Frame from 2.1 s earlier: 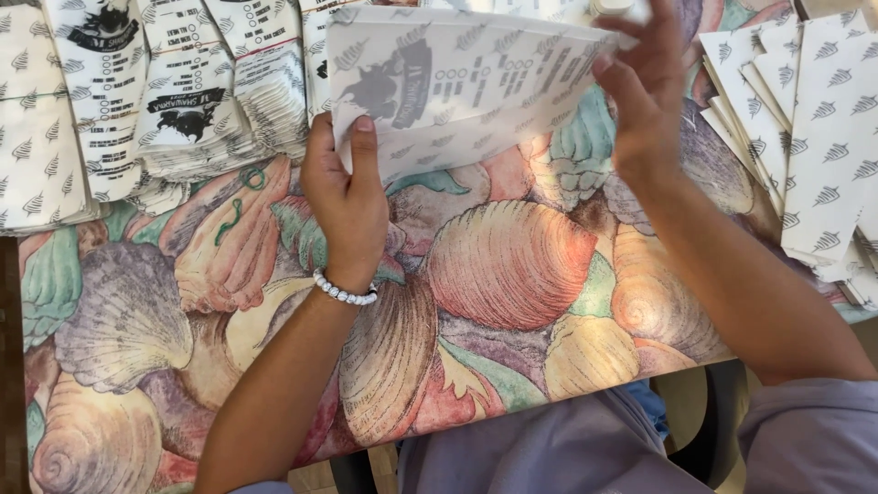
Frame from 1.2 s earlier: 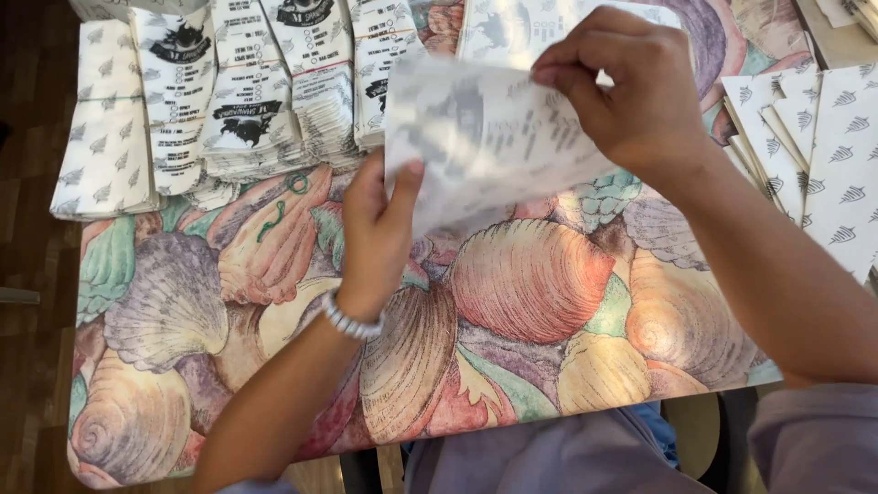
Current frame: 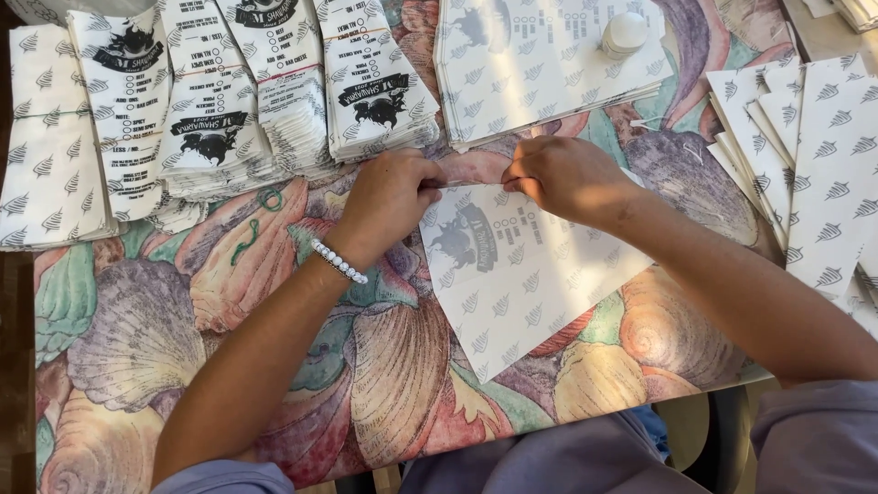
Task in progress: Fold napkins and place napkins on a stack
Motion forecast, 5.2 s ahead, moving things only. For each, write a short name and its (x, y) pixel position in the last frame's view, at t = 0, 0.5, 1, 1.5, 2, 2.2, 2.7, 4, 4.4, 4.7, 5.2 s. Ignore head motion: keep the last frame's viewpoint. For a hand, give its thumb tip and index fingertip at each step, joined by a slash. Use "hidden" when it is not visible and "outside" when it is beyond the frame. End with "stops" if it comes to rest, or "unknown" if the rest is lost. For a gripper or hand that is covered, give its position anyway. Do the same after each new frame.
white printed paper napkin: (528, 268) (524, 261) (527, 264) (523, 259) (529, 267) (542, 263) (555, 259) (554, 257) (554, 257) (551, 254) (544, 255)
left hand: (433, 195)/(440, 189) (432, 193)/(436, 191) (435, 202)/(445, 201) (432, 190)/(432, 202) (452, 224)/(465, 202) (456, 227)/(466, 195) (454, 224)/(473, 192) (461, 232)/(498, 178) (470, 226)/(506, 181) (472, 223)/(499, 182) (473, 223)/(498, 190)
right hand: (519, 183)/(523, 190) (529, 182)/(528, 191) (536, 188)/(497, 182) (536, 181)/(488, 188) (525, 200)/(482, 191) (545, 198)/(514, 192) (609, 169)/(584, 166) (635, 195)/(556, 174) (623, 191)/(571, 177) (625, 182)/(621, 184) (671, 161)/(666, 157)

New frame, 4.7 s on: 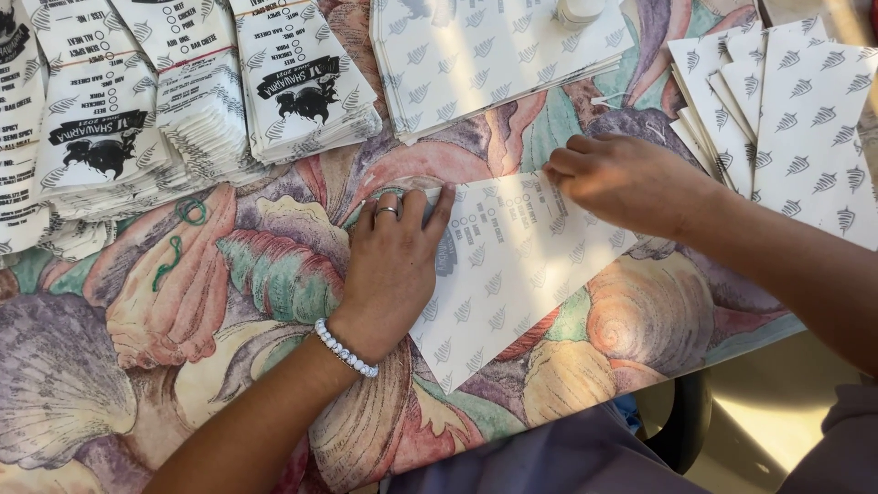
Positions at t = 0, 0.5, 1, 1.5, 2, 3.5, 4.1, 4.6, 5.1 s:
white printed paper napkin: (508, 265) (500, 269) (498, 275) (493, 284) (489, 271) (483, 286) (500, 265) (529, 128) (619, 286)
left hand: (420, 238)/(447, 191) (421, 239)/(446, 200) (437, 238)/(442, 203) (437, 235)/(442, 203) (433, 238)/(440, 203) (430, 242)/(427, 202) (511, 223)/(496, 181) (458, 214)/(445, 194) (333, 310)/(388, 239)
right hand: (581, 182)/(578, 183) (628, 160)/(623, 155) (554, 207)/(537, 189) (483, 212)/(482, 209) (510, 206)/(503, 202) (478, 213)/(474, 211) (626, 186)/(621, 141) (580, 198)/(629, 120) (624, 213)/(538, 130)

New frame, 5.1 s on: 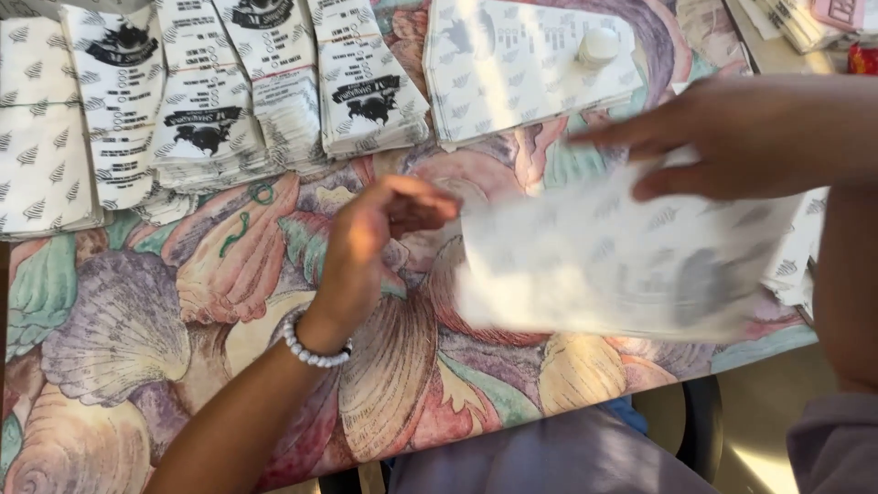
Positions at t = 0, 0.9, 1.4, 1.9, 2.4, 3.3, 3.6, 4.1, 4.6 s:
white printed paper napkin: (624, 254) (560, 236) (566, 251) (558, 254) (560, 252) (540, 262) stops
left hand: (394, 224)/(433, 192) (467, 259)/(476, 246) (471, 311)/(479, 302) (462, 317)/(476, 308) (463, 322)/(471, 311) (455, 326)/(455, 336) (458, 332)/(457, 337) (453, 328)/(470, 306) (456, 331)/(470, 305)
right hand: (628, 189)/(558, 124) (517, 330)/(498, 296) (532, 319)/(524, 311) (524, 306)/(506, 295) (532, 303)/(512, 294) (610, 282)/(588, 281) (610, 282)/(590, 283) (605, 282)/(600, 285) (623, 275)/(615, 282)

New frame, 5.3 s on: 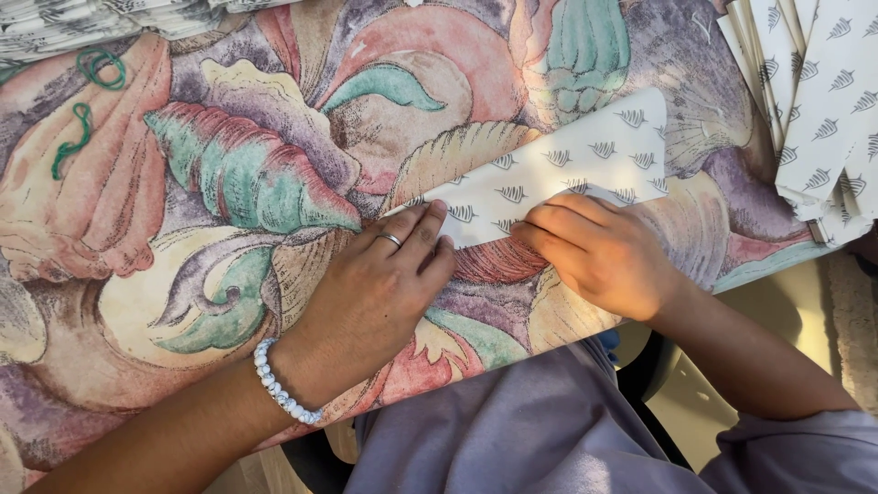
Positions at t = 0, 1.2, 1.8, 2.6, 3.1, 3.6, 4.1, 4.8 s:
white printed paper napkin: (538, 178) (544, 181) (562, 171) (524, 187) (509, 197) (497, 207) (517, 188) (716, 48)
left hand: (423, 268)/(444, 245) (402, 269)/(437, 254) (415, 277)/(442, 250) (405, 276)/(482, 244) (393, 287)/(454, 270) (398, 302)/(460, 271) (453, 207)/(458, 169) (589, 135)/(572, 112)
right hand: (544, 230)/(522, 231) (620, 208)/(611, 211) (495, 208)/(459, 180) (650, 171)/(657, 149) (617, 239)/(591, 231) (577, 209)/(508, 179) (630, 168)/(598, 126) (716, 121)/(873, 26)

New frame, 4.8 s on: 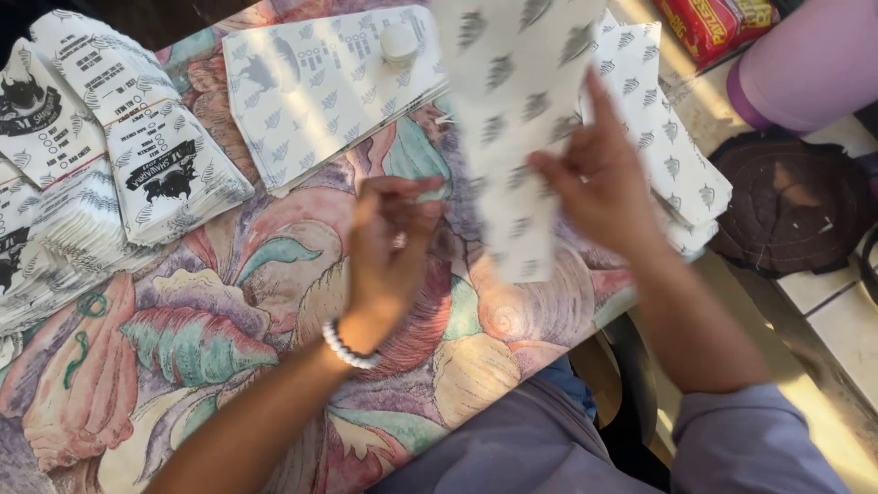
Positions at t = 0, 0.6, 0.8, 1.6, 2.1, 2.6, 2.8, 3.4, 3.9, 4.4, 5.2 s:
white printed paper napkin: (519, 117) (604, 102) stops
white printed paper napkin: hidden (334, 68) (334, 68) (338, 77) (323, 78) (333, 77) (336, 78) (327, 84) (324, 88) (235, 109) (302, 162)
left hand: (431, 205)/(418, 194) (326, 149)/(313, 144) (309, 137)/(303, 139) (316, 153)/(321, 151) (300, 136)/(289, 122) (328, 158)/(319, 144) (329, 167)/(330, 169) (334, 128)/(296, 110) (200, 57)/(254, 97) (187, 143)/(173, 128) (213, 211)/(197, 187)
right hand: (537, 162)/(591, 76) (360, 151)/(342, 145) (358, 131)/(350, 137) (351, 144)/(339, 147) (336, 138)/(336, 131) (339, 129)/(362, 124) (344, 124)/(347, 114) (350, 112)/(337, 57) (378, 40)/(393, 60) (386, 61)/(370, 8) (398, 127)/(404, 43)

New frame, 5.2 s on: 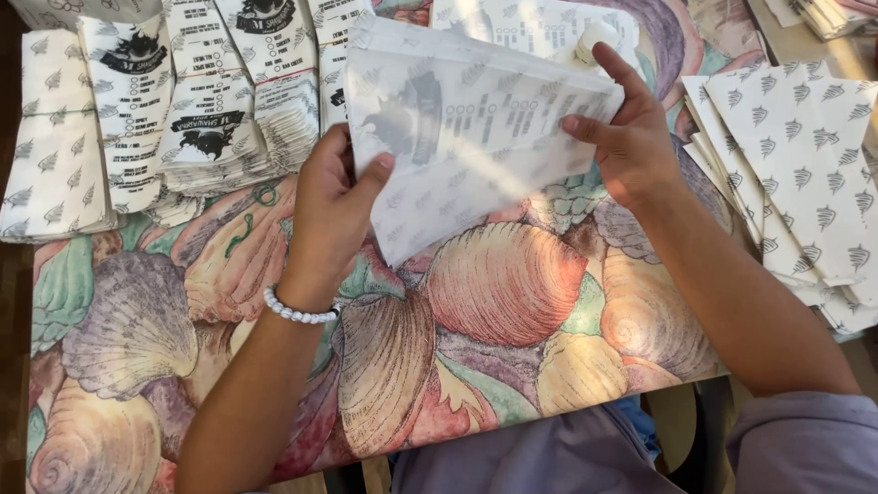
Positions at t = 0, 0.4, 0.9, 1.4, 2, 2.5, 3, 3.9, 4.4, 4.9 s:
white printed paper napkin: (473, 134) (477, 124) (484, 125) (478, 125) (487, 118) (481, 127) (484, 137) (480, 132) (484, 131) (473, 158)
left hand: (390, 154)/(383, 129) (387, 150)/(379, 165) (383, 153)/(382, 177) (388, 153)/(382, 150) (399, 151)/(390, 134) (387, 137)/(387, 140) (387, 140)/(374, 159) (381, 142)/(382, 146) (378, 142)/(376, 162) (377, 151)/(387, 145)
right hand: (565, 128)/(596, 51) (574, 137)/(607, 63) (582, 133)/(610, 68) (576, 137)/(607, 76) (569, 131)/(597, 74) (571, 134)/(589, 84) (569, 135)/(588, 95) (567, 141)/(601, 74) (579, 128)/(623, 54) (572, 125)/(614, 50)

